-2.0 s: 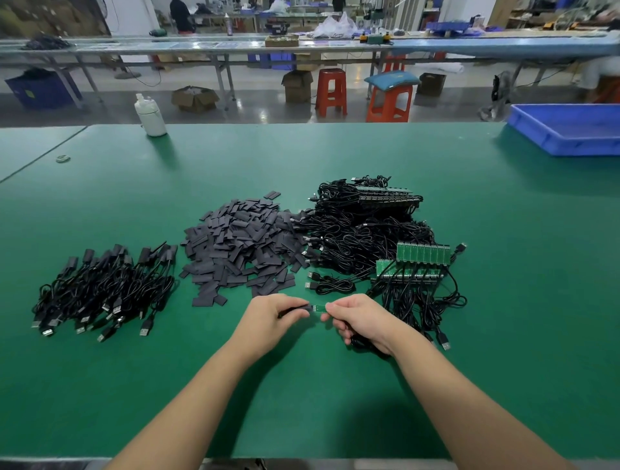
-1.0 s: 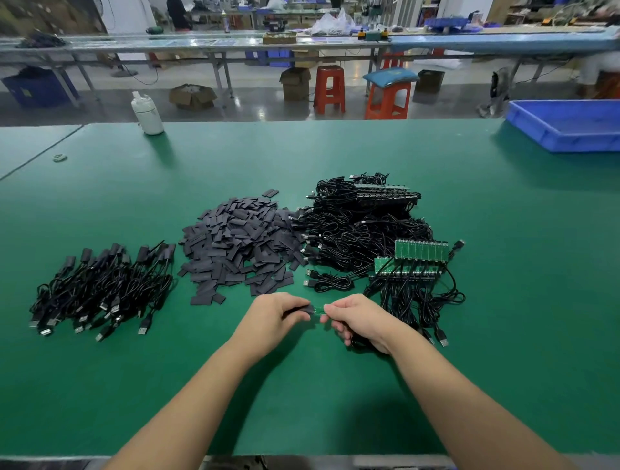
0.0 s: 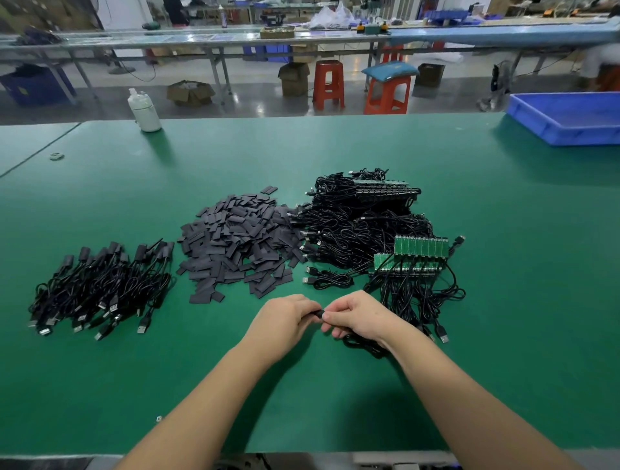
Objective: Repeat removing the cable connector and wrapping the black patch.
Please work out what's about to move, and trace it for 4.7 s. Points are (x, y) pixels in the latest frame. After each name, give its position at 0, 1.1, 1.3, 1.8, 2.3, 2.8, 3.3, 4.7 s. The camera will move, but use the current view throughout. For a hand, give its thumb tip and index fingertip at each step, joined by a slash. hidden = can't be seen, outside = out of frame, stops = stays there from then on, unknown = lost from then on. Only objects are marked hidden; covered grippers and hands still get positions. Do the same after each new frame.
black USB cable with small circuit board: (360, 342) (356, 335) (363, 338) (356, 338) (356, 342) (326, 339) hidden hidden
flat black sleeve patch: (318, 313) (317, 316) (319, 312) (323, 315) (321, 315) (296, 283) (240, 273) hidden
left hand: (318, 312)/(323, 307) (316, 315)/(321, 308) (315, 311)/(319, 305) (322, 316)/(326, 309) (310, 320)/(323, 307) (306, 293)/(314, 279) (238, 279)/(242, 269) (146, 275)/(136, 259)
right hand: (323, 317)/(320, 323) (322, 316)/(322, 322) (323, 305)/(320, 319) (328, 310)/(326, 328) (324, 311)/(322, 327) (299, 285)/(303, 301) (301, 302)/(306, 298) (319, 323)/(317, 307)

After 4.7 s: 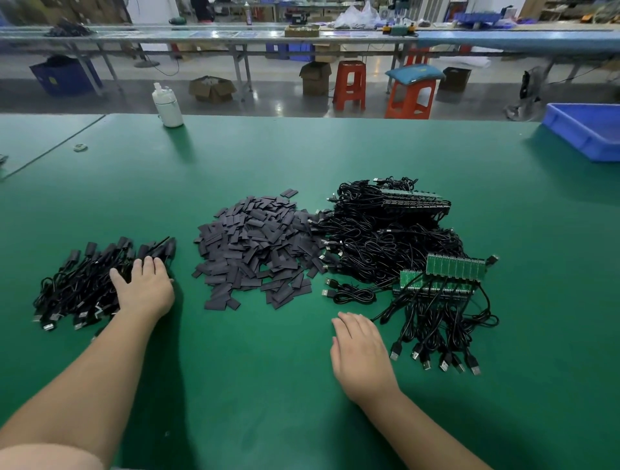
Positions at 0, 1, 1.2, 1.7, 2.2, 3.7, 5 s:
black USB cable with small circuit board: hidden (410, 322) (412, 325) (393, 323) (368, 359) (386, 382) (387, 382)
green circuit board strip with cables: (455, 268) (448, 267) (450, 268) (457, 262) (469, 270) stops
left hand: (162, 276)/(153, 259) (427, 271)/(423, 275) (430, 271)/(423, 277) (402, 270)/(394, 273) (328, 279)/(324, 294) (312, 319)/(314, 315) (315, 330)/(319, 317)
right hand: (338, 341)/(337, 323) (432, 261)/(431, 262) (432, 257)/(433, 265) (431, 243)/(425, 239) (336, 298)/(327, 309) (332, 319)/(325, 329) (336, 322)/(329, 337)

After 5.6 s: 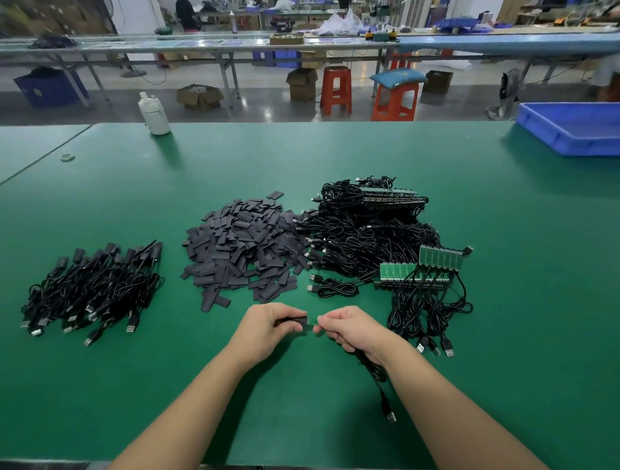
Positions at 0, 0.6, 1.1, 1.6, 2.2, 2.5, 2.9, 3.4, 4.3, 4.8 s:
black USB cable with small circuit board: (373, 368) (360, 365) (378, 344) (366, 344) (365, 345) (364, 345) (370, 350) (373, 347) (369, 350) (372, 358)
flat black sleeve patch: (297, 321) (307, 323) (309, 320) (311, 324) (314, 321) (318, 323) (319, 325) (320, 323) (322, 328) (323, 331)
left hand: (300, 327)/(305, 314) (309, 324)/(311, 320) (310, 322)/(314, 303) (312, 325)/(316, 317) (315, 321)/(317, 315) (319, 321)/(318, 318) (320, 323)/(321, 319) (316, 322)/(317, 314) (322, 329)/(324, 323) (323, 332)/(324, 326)
right hand: (317, 319)/(314, 333) (317, 319)/(313, 339) (317, 317)/(321, 330) (319, 323)/(316, 328) (325, 320)/(323, 330) (328, 322)/(325, 334) (327, 324)/(327, 338) (331, 321)/(329, 332) (329, 326)/(329, 340) (327, 326)/(334, 342)

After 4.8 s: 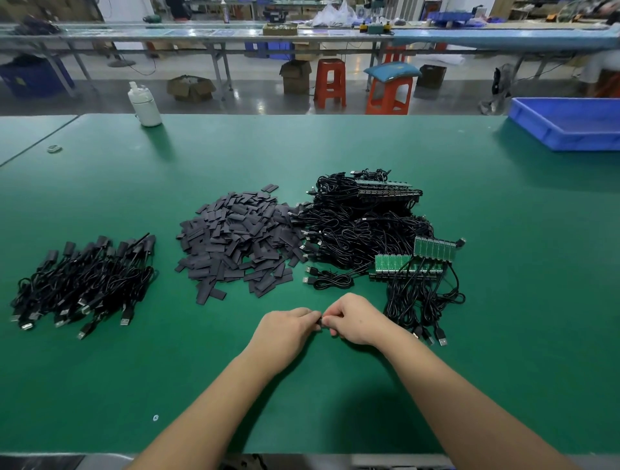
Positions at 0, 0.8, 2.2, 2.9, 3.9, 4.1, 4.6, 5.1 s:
black USB cable with small circuit board: (368, 346) (346, 327) hidden hidden (150, 281) stops
flat black sleeve patch: (320, 321) (310, 286) (175, 243) hidden (169, 247) stops
black USB cable with small circuit board: hidden hidden hidden hidden (394, 298) (395, 300) (362, 285) (350, 277)
green circuit board strip with cables: (434, 249) (434, 249) (434, 249) (434, 249) (414, 250) (410, 250) (417, 250) (402, 267)
left hand: (319, 322)/(320, 317) (312, 298)/(317, 294) (168, 255)/(158, 254) (175, 275)/(166, 239) (394, 249)/(395, 260) (388, 247)/(390, 262) (341, 243)/(333, 260) (313, 234)/(316, 244)
right hand: (323, 317)/(330, 333) (321, 297)/(313, 301) (335, 323)/(335, 308) (332, 321)/(330, 305) (394, 241)/(395, 248) (393, 238)/(391, 245) (414, 240)/(411, 242) (394, 256)/(389, 263)

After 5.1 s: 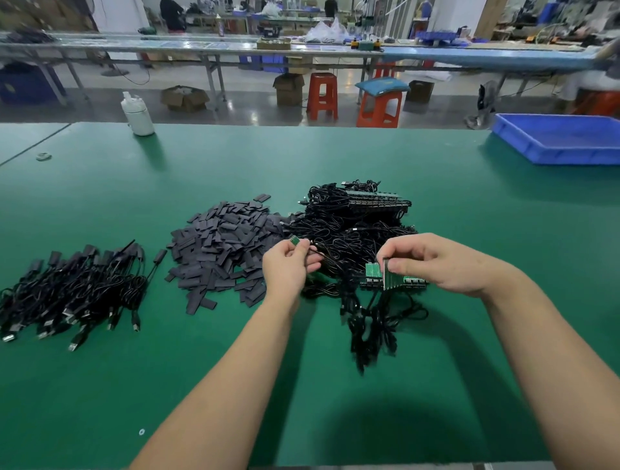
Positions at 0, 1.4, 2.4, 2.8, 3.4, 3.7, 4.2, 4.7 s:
black USB cable with small circuit board: (341, 286) (296, 303) (287, 303) (337, 350) (343, 354) (346, 356) (355, 357) (356, 358)
flat black sleeve patch: hidden hidden hidden hidden (250, 306) (284, 315) (288, 315) (291, 316)
green circuit board strip with cables: (391, 276) (396, 241) (418, 244) stops
left hand: (305, 244)/(308, 254) (308, 244)/(304, 253) (284, 297)/(275, 313) (204, 299)/(182, 294) (244, 312)/(249, 301) (286, 318)/(287, 304) (285, 319)/(287, 309) (287, 317)/(291, 308)
right hand: (383, 266)/(379, 272) (397, 230)/(391, 228) (285, 307)/(280, 306) (300, 311)/(297, 306) (298, 316)/(290, 311) (300, 317)/(294, 315) (311, 316)/(303, 314) (311, 318)/(303, 317)

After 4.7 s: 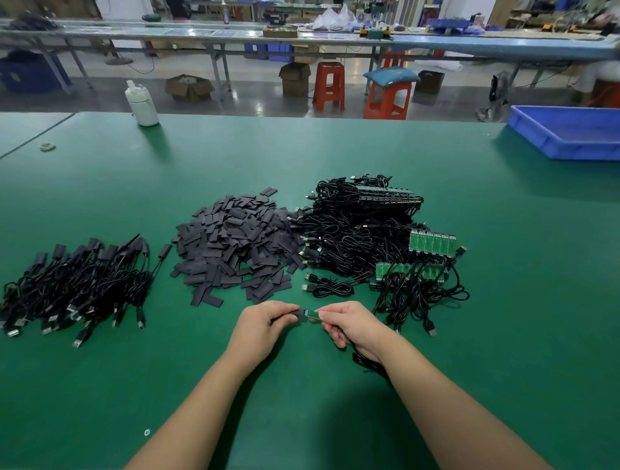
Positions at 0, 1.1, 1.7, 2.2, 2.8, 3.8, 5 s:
black USB cable with small circuit board: (365, 360) (364, 360) (365, 361) (365, 360) (372, 371) (373, 376) (367, 372)
flat black sleeve patch: (298, 315) (301, 317) (302, 317) (306, 320) (313, 324) (319, 327) (312, 313)
left hand: (294, 316)/(298, 307) (297, 315)/(302, 304) (300, 315)/(304, 308) (306, 318)/(310, 309) (312, 326)/(313, 311) (317, 328)/(323, 321) (316, 315)/(316, 291)
right hand: (320, 318)/(311, 316) (320, 318)/(313, 318) (317, 320)/(310, 320) (315, 321)/(310, 320) (321, 325)/(317, 331) (323, 328)/(315, 336) (325, 319)/(320, 322)

